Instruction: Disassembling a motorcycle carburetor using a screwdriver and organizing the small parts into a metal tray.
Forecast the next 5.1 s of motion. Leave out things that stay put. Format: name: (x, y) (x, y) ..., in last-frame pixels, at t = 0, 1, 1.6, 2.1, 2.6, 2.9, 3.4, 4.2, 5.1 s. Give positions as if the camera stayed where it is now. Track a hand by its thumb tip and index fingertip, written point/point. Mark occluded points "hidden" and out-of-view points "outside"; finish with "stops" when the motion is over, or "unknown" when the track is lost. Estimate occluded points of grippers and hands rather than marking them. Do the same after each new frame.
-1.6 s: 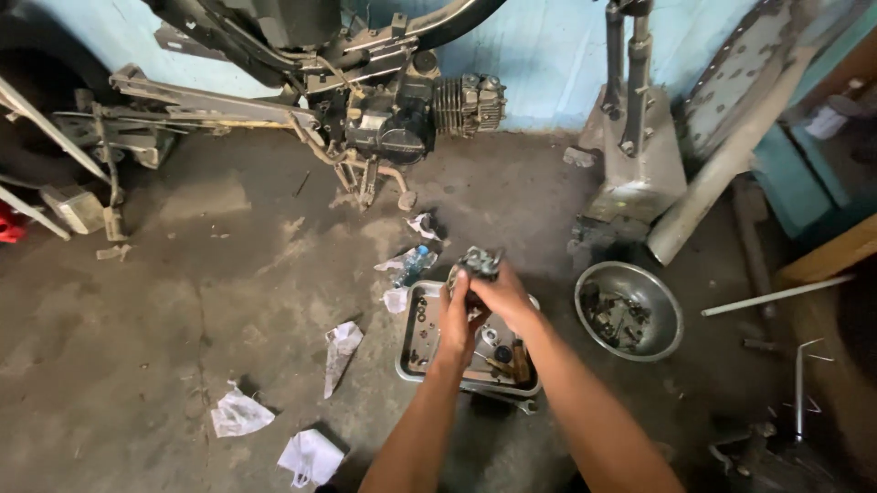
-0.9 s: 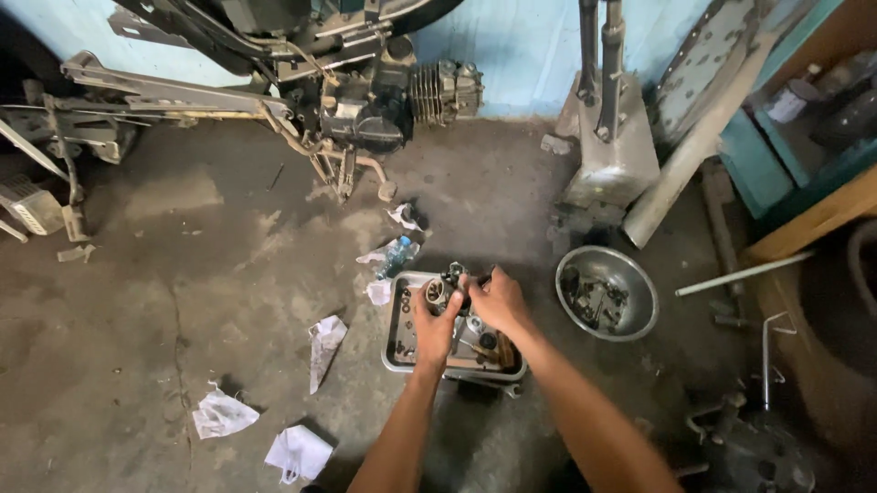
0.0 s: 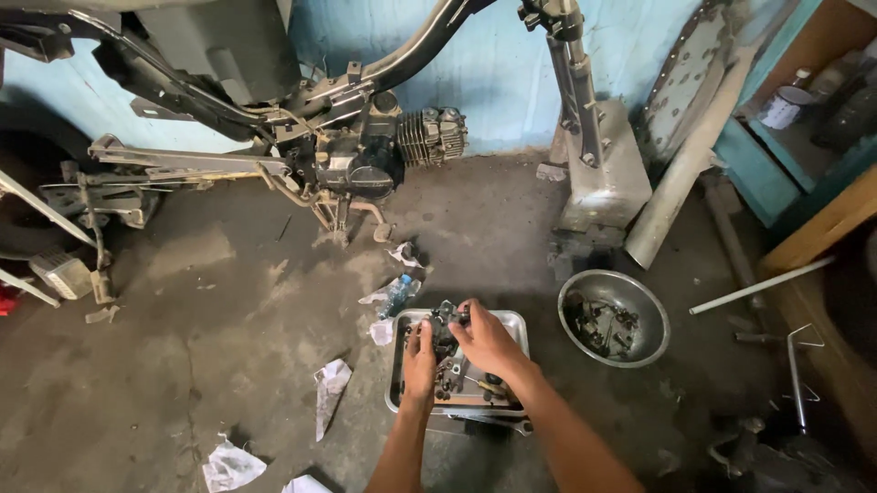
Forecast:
left hand: (434, 314)/(428, 322) (443, 327)/(421, 322) (447, 331)/(427, 320) (443, 330)/(418, 320) (439, 332)/(420, 327) stops
right hand: (454, 329)/(463, 314) (457, 328)/(468, 320) (460, 323)/(468, 334) (453, 324)/(468, 317) (450, 321)/(469, 346) (452, 337)/(453, 321) (456, 343)/(458, 325) (446, 342)/(457, 327) (449, 331)/(464, 340)

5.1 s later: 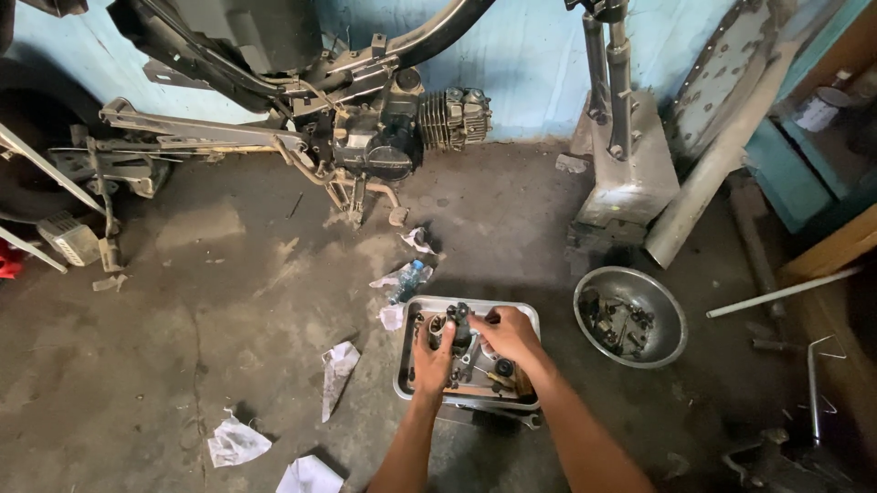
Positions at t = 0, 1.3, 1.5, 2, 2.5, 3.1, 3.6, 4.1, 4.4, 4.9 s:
carburetor body: (451, 325) (446, 327) (447, 327) (449, 327) (443, 327) (444, 327) (435, 330) (426, 336) stops
black carburetor top cap: (489, 318) (481, 327) (485, 321) (481, 325) (484, 324) (485, 325) (493, 322) (505, 324) (504, 330) (516, 328)
left hand: (454, 324)/(436, 320) (453, 325)/(435, 322) (458, 321)/(437, 317) (456, 326)/(436, 323) (450, 324)/(430, 323) (450, 325)/(430, 325) (440, 324)/(421, 325) (429, 325)/(410, 333) (418, 336)/(411, 339) (414, 339)/(413, 338)
right hand: (466, 321)/(480, 330) (471, 339)/(469, 320) (462, 326)/(478, 330) (469, 334)/(474, 325) (475, 336)/(471, 320) (473, 337)/(474, 327) (477, 334)/(479, 324) (486, 335)/(489, 326) (494, 337)/(497, 332) (508, 333)/(510, 330)

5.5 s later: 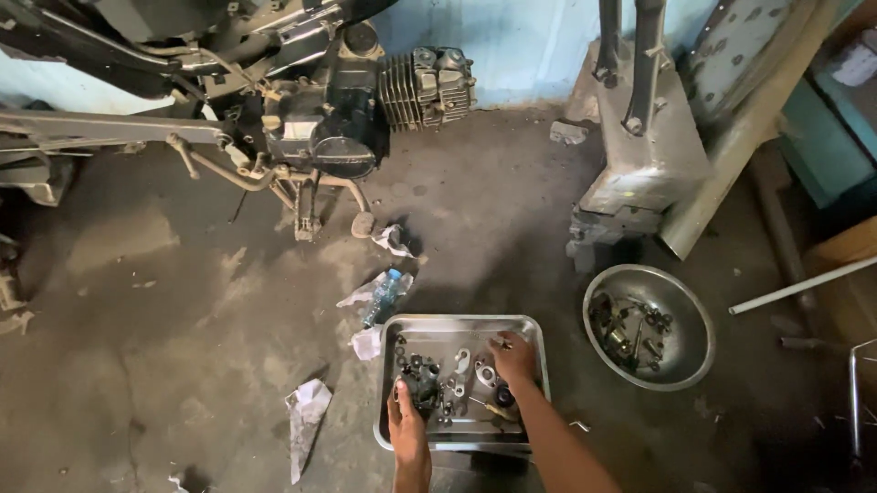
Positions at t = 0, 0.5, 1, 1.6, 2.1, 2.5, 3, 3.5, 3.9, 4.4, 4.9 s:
carburetor body: (418, 385) (416, 380) (415, 385) (399, 390) (397, 394) (401, 394) (390, 402) (393, 403) (392, 404) stops
thin coil spring: hidden (476, 332) (454, 389) stops
silver oval flange: (485, 374) (485, 374) (485, 374) (485, 374) (485, 371) (482, 346) stops
flat silver wrench: (462, 370) (462, 370) (462, 370) (462, 370) (462, 370) (462, 370) (461, 371) (460, 373) (448, 387) (416, 399) (423, 409)
left hand: (399, 388)/(404, 382) (395, 388)/(403, 378) (394, 390)/(401, 380) (376, 400)/(388, 389) (374, 403)/(389, 392) (379, 407)/(392, 398) (368, 412)/(383, 398) (369, 412)/(388, 400) (367, 412)/(383, 402) (362, 413)/(381, 400) (360, 414)/(380, 400)
right hand: (490, 342)/(497, 338) (493, 346)/(504, 329) (515, 343)/(515, 330) (507, 377)/(509, 373) (485, 383)/(492, 365) (485, 357)/(487, 336) (467, 369)/(470, 363) (460, 403)/(458, 388) (453, 416)/(449, 403) (426, 427)/(418, 419) (502, 381)/(495, 363)

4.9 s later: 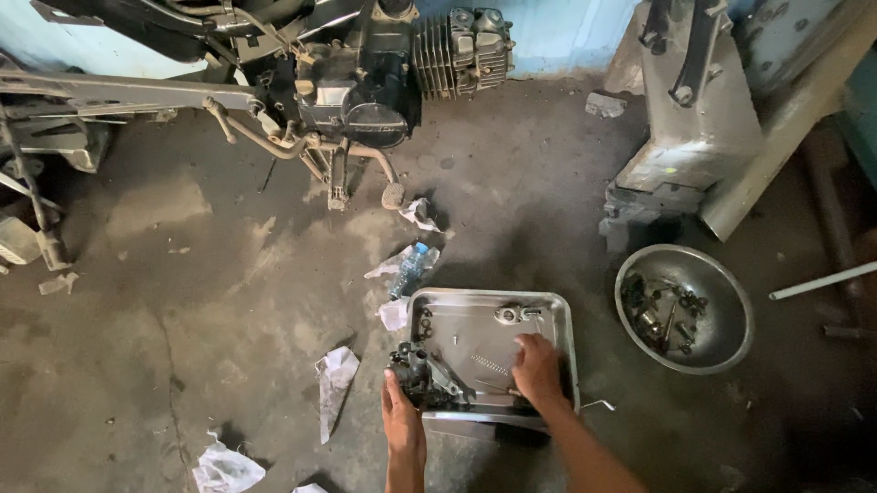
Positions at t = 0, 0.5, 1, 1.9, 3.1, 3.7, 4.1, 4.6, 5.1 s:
carburetor body: (410, 370) (410, 370) (403, 372) (395, 373) (390, 378) stops
thin coil spring: (489, 364) (484, 359) (476, 330) (469, 306) stops
left hand: (385, 378)/(404, 366) (384, 379)/(403, 367) (378, 382)/(396, 369) (369, 384)/(390, 371) (363, 391)/(384, 377) stops
right hand: (524, 356)/(518, 338) (498, 371)/(495, 363) (511, 314)/(512, 297) (470, 367)/(465, 358) (467, 383)/(464, 370) (472, 397)/(469, 398) (464, 400)/(455, 390) (474, 382)/(477, 371) (488, 369)/(488, 361)

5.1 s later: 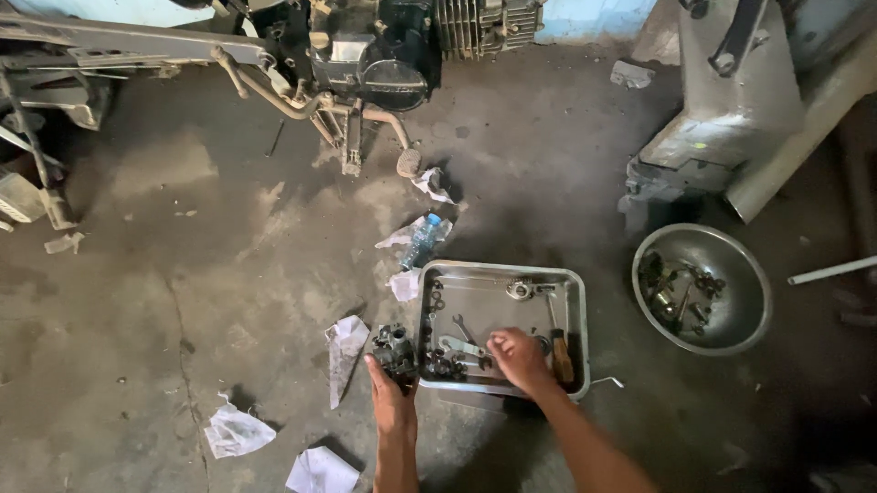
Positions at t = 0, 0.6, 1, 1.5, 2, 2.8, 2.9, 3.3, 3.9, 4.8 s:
carburetor body: (393, 352) (423, 349) (429, 348) (423, 353) (389, 351) (375, 369) stops
small yellow-handled screwdriver: (533, 369) (526, 365) (535, 348) (513, 360) hidden hidden hidden (520, 357) stops
left hand: (364, 364)/(386, 350) (392, 355)/(418, 344) (401, 355)/(423, 347) (391, 359)/(413, 350) (367, 360)/(387, 348) (349, 379)/(369, 368) stops
right hand: (491, 345)/(493, 336) (536, 371)/(533, 365) (542, 359)/(542, 344) (517, 375)/(520, 359) (482, 369)/(480, 345) (487, 356)/(494, 346) (485, 360)/(491, 340) (467, 374)/(471, 368) (472, 381)/(450, 366) (466, 364)/(460, 355)

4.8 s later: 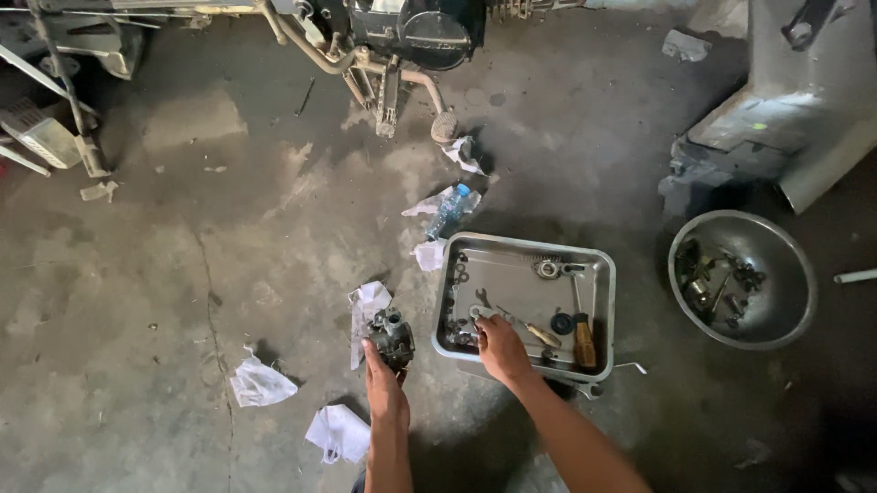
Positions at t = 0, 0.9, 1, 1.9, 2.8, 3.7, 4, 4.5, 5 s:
carburetor body: (391, 338) (389, 340) (389, 341) (385, 343) (409, 332) (463, 319) (466, 321) (470, 320) (480, 320)
left hand: (363, 347)/(384, 335) (362, 350)/(383, 340) (362, 349)/(383, 340) (358, 353)/(377, 344) (382, 339)/(406, 328) (436, 323)/(452, 314) (438, 322)/(457, 315) (446, 321)/(462, 316) (448, 313)/(477, 302)
right hand: (483, 337)/(476, 328) (464, 338)/(453, 317) (463, 338)/(452, 323) (469, 329)/(463, 318) (492, 337)/(491, 332) (547, 303)/(542, 310) (547, 285)/(545, 285) (542, 293)/(539, 291) (557, 319)/(559, 311)

